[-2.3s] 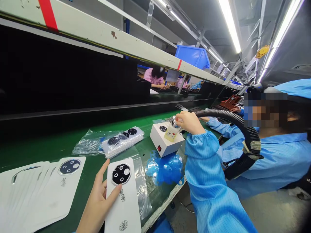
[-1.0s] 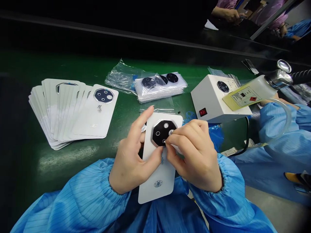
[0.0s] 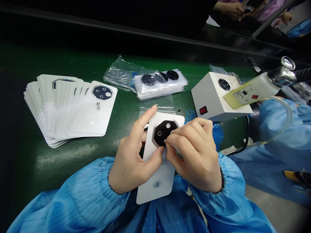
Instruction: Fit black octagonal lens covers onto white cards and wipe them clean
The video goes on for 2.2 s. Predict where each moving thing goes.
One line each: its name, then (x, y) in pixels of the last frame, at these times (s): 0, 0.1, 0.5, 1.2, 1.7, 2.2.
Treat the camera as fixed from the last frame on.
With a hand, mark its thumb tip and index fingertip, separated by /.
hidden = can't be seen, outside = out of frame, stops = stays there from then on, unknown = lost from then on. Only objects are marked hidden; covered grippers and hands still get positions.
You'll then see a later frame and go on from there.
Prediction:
white card with camera module: (159, 159) (160, 159) (163, 164) (162, 169) (160, 167) (161, 164)
small white wiping cloth: (175, 148) (177, 149) (193, 159) (198, 163) (198, 163) (186, 162)
left hand: (165, 148)/(155, 106) (165, 148)/(155, 106) (167, 152)/(157, 108) (163, 154)/(151, 108) (164, 155)/(154, 109) (165, 160)/(159, 114)
right hand: (172, 139)/(169, 145) (172, 140)/(170, 146) (178, 146)/(179, 152) (182, 151)/(187, 157) (181, 149)/(184, 154) (173, 145)/(171, 150)

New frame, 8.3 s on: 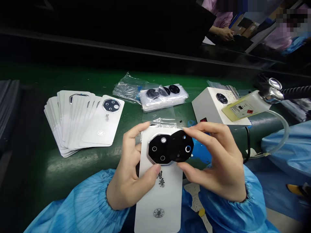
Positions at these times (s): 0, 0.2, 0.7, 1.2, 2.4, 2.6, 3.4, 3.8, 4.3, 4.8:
black octagonal lens cover: (180, 146) (166, 152) (164, 153) (165, 153) (165, 155) stops
left hand: (159, 159)/(149, 124) (151, 152)/(149, 126) (152, 153)/(153, 128) (152, 153)/(153, 127) (153, 154)/(156, 129) (152, 155)/(154, 129) (154, 158)/(157, 128) (156, 155)/(157, 127) (158, 160)/(156, 128) (159, 159)/(156, 128)
right hand: (179, 158)/(185, 131) (168, 162)/(170, 138) (165, 164)/(167, 139) (167, 163)/(168, 140) (166, 165)/(169, 142) (166, 168)/(172, 146) (172, 170)/(174, 145) (173, 169)/(173, 144) (173, 170)/(174, 144) (171, 168)/(173, 142)

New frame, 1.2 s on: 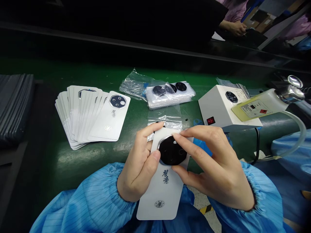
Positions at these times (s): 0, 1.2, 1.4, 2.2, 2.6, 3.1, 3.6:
left hand: (160, 149)/(162, 123) (161, 151)/(164, 126) (160, 151)/(163, 125) (162, 154)/(165, 125) (164, 151)/(165, 124) (166, 156)/(164, 124) (167, 156)/(165, 124)
right hand: (174, 160)/(176, 138) (174, 162)/(177, 139) (173, 166)/(180, 143) (179, 168)/(182, 142) (180, 166)/(181, 142) (180, 168)/(182, 142) (179, 166)/(181, 140)

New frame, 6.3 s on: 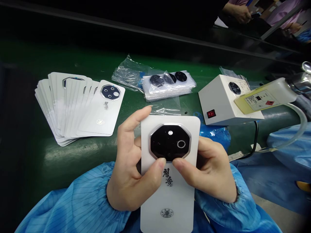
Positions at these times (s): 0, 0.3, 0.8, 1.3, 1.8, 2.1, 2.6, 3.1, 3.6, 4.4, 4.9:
white card with camera module: (169, 175) (170, 174) (172, 179) (174, 180) (179, 176) (179, 175) (175, 172) (169, 144) (184, 40) stops
white card with camera module: (104, 109) (104, 109) (104, 109) (104, 109) (104, 109) (104, 109) (104, 109) (104, 109) (104, 109) (92, 127) hidden
black octagonal lens cover: (170, 142) (170, 142) (173, 142) (174, 143) (176, 149) (176, 150) (175, 149) (182, 114) (197, 43) stops
blue protective film: (110, 92) (110, 92) (110, 92) (110, 92) (110, 92) (110, 92) (110, 92) (110, 92) (110, 92) (110, 107) hidden
left hand: (168, 155)/(151, 107) (172, 154)/(154, 106) (172, 150)/(160, 107) (175, 155)/(156, 108) (180, 161)/(159, 114) (179, 161)/(159, 118) (171, 157)/(162, 120) (143, 119)/(136, 101) (125, 105)/(119, 95) (106, 100)/(86, 79) (206, 147)/(194, 129)
right hand: (172, 158)/(177, 163) (172, 156)/(177, 163) (184, 141)/(188, 163) (180, 153)/(184, 167) (185, 161)/(186, 177) (185, 159)/(190, 179) (187, 143)/(193, 165) (188, 94)/(190, 108) (190, 79)/(184, 79) (165, 141)/(158, 137) (222, 145)/(238, 135)

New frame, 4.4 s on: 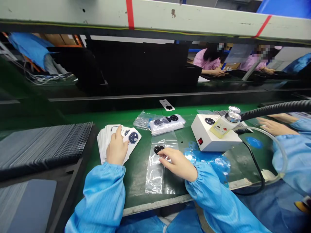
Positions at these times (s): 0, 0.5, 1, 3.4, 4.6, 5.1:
white card with camera module: (126, 145) (170, 170) (169, 172) hidden (159, 168) (159, 167)
small white wiping cloth: (183, 165) (183, 165) (183, 165) (183, 165) hidden (191, 168)
blue protective film: (133, 137) (173, 146) (173, 154) hidden hidden hidden
left hand: (130, 136)/(123, 127) (172, 152)/(170, 146) (170, 159)/(172, 152) unknown
right hand: (161, 158)/(157, 156) (182, 152)/(176, 142) (180, 149)/(176, 146) (196, 150)/(197, 150) (176, 166)/(175, 166) (186, 157)/(187, 159)

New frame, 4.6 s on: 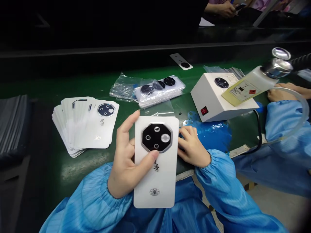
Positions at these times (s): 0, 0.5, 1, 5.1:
small white wiping cloth: hidden (198, 149) (181, 156) (191, 167)
right hand: (175, 144)/(173, 144) (192, 137)/(194, 139) (176, 152)/(173, 154) (169, 157)/(167, 160)

